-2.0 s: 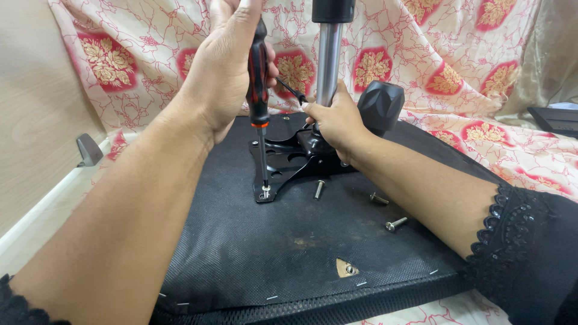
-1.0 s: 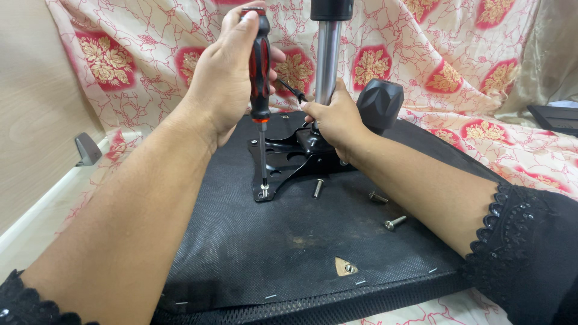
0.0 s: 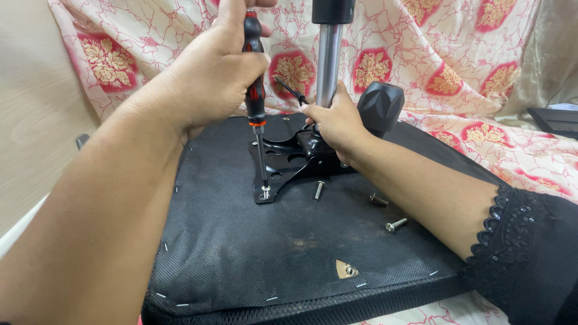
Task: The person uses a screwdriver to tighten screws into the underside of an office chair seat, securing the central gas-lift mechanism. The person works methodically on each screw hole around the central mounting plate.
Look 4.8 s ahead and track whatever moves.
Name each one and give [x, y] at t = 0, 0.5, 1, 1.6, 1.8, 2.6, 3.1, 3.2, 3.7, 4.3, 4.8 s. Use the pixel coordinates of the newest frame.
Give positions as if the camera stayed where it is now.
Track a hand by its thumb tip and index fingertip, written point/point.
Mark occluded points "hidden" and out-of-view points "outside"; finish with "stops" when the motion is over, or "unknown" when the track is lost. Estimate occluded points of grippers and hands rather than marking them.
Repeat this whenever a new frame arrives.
black and red screwdriver: [255, 97] [254, 99] [262, 97] [239, 99] [242, 97] [249, 100] [259, 98] [259, 97] [250, 96] stops
left hand: [270, 63]/[268, 7] [299, 46]/[271, 45] [247, 6]/[280, 29] [261, 7]/[251, 14] [257, 1]/[247, 9] [281, 46]/[244, 35] [258, 16]/[268, 27] [272, 26]/[260, 28] outside/[247, 9] [282, 32]/[258, 12] [243, 10]/[255, 38]

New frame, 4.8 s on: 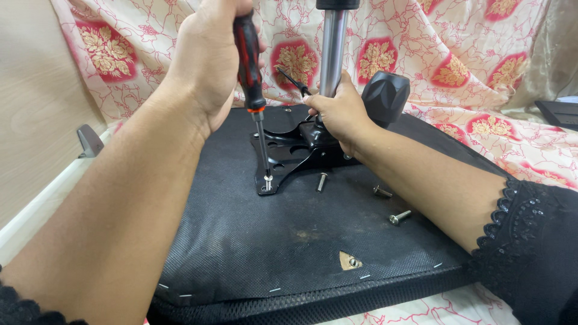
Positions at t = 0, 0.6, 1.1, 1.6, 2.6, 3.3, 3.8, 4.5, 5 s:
black and red screwdriver: [252, 87] [248, 88] [266, 89] [252, 88] [249, 85] [241, 89] [255, 89] [262, 85] [256, 86]
left hand: outside/[255, 23] [271, 11]/outside [295, 18]/[278, 19] outside/[245, 1] [245, 4]/[249, 14] outside/[230, 6] [282, 17]/outside [268, 16]/[273, 8] [295, 28]/outside

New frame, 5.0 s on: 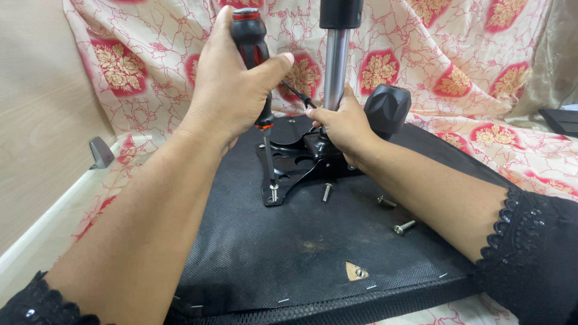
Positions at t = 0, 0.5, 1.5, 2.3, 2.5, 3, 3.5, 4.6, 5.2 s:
black and red screwdriver: [263, 101] [273, 97] [279, 98] [193, 141] [191, 155] [197, 161] [199, 161] [202, 154] [208, 154]
silver screw: [274, 192] [274, 192] [274, 192] [274, 192] [273, 195] [272, 197] [273, 195] [315, 219] [332, 217]
left hand: [300, 47]/[261, 18] [281, 26]/[291, 25] [298, 64]/[290, 34] [150, 87]/[156, 107] [148, 118]/[158, 132] [162, 116]/[166, 131] [165, 116]/[173, 130] [161, 113]/[171, 130] [174, 110]/[178, 130]
right hand: [308, 111]/[323, 91] [308, 112]/[321, 92] [309, 113]/[323, 89] [271, 149]/[281, 131] [268, 210]/[280, 195] [265, 214]/[267, 188] [265, 211]/[266, 191] [324, 224]/[310, 219] [289, 206]/[288, 197]

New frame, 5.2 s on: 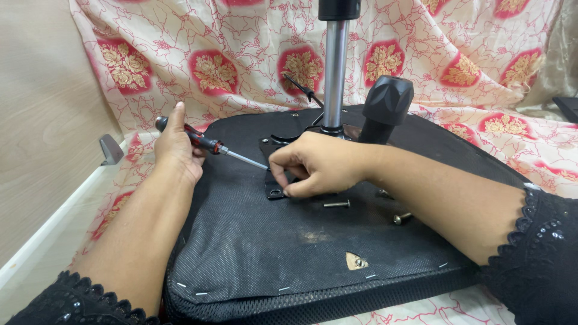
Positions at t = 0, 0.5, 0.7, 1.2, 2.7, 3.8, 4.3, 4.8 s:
black and red screwdriver: [213, 145] [229, 112] [204, 107] [232, 91] [255, 70] [251, 72] [252, 69] [248, 68]
left hand: [179, 102]/[183, 123] [188, 93]/[188, 104] [173, 76]/[160, 78] [213, 46]/[194, 37] [268, 32]/[246, 27] [244, 28]/[242, 8] [250, 25]/[248, 10] [247, 27]/[245, 17]
right hand: [292, 195]/[292, 186] [291, 140]/[291, 129] [302, 107]/[306, 96] [321, 84]/[350, 54] [320, 76]/[327, 75] [316, 80]/[327, 72] stops

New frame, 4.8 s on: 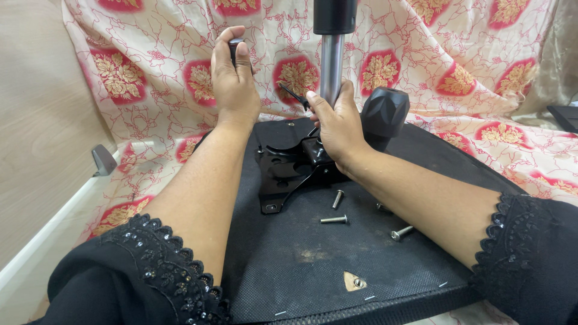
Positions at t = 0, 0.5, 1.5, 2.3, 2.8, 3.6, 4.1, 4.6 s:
black and red screwdriver: [244, 81] [254, 92] [262, 91] [259, 89] [257, 90] [260, 92] [252, 88] [259, 89]
left hand: [243, 42]/[241, 31] [269, 57]/[248, 38] [270, 44]/[259, 34] [256, 47]/[257, 30] [271, 48]/[264, 38] [266, 38]/[265, 30] [267, 31]/[243, 35] [247, 27]/[256, 40]
right hand: [311, 94]/[323, 85] [310, 95]/[323, 86] [306, 96]/[321, 84] [306, 97]/[321, 87] [305, 99]/[322, 86] [306, 102]/[324, 85] stops

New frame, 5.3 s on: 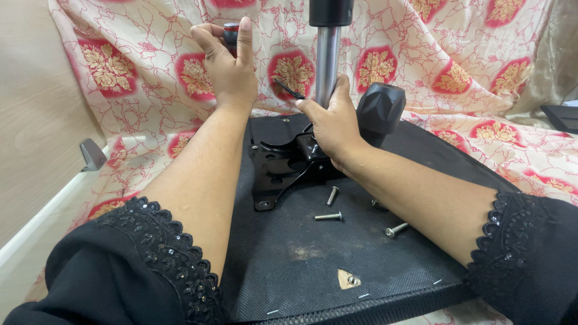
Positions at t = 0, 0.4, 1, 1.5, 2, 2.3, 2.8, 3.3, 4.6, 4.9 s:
black and red screwdriver: [241, 81] [244, 83] [250, 84] [242, 84] [248, 82] [246, 81] [254, 82] [250, 82] [253, 83] [255, 83]
left hand: [246, 23]/[223, 35] [252, 26]/[225, 37] [235, 27]/[242, 29] [248, 29]/[224, 38] [228, 27]/[233, 24] [246, 27]/[232, 36] [237, 34]/[246, 41] [232, 31]/[256, 43] [240, 34]/[263, 51] [246, 40]/[252, 50]

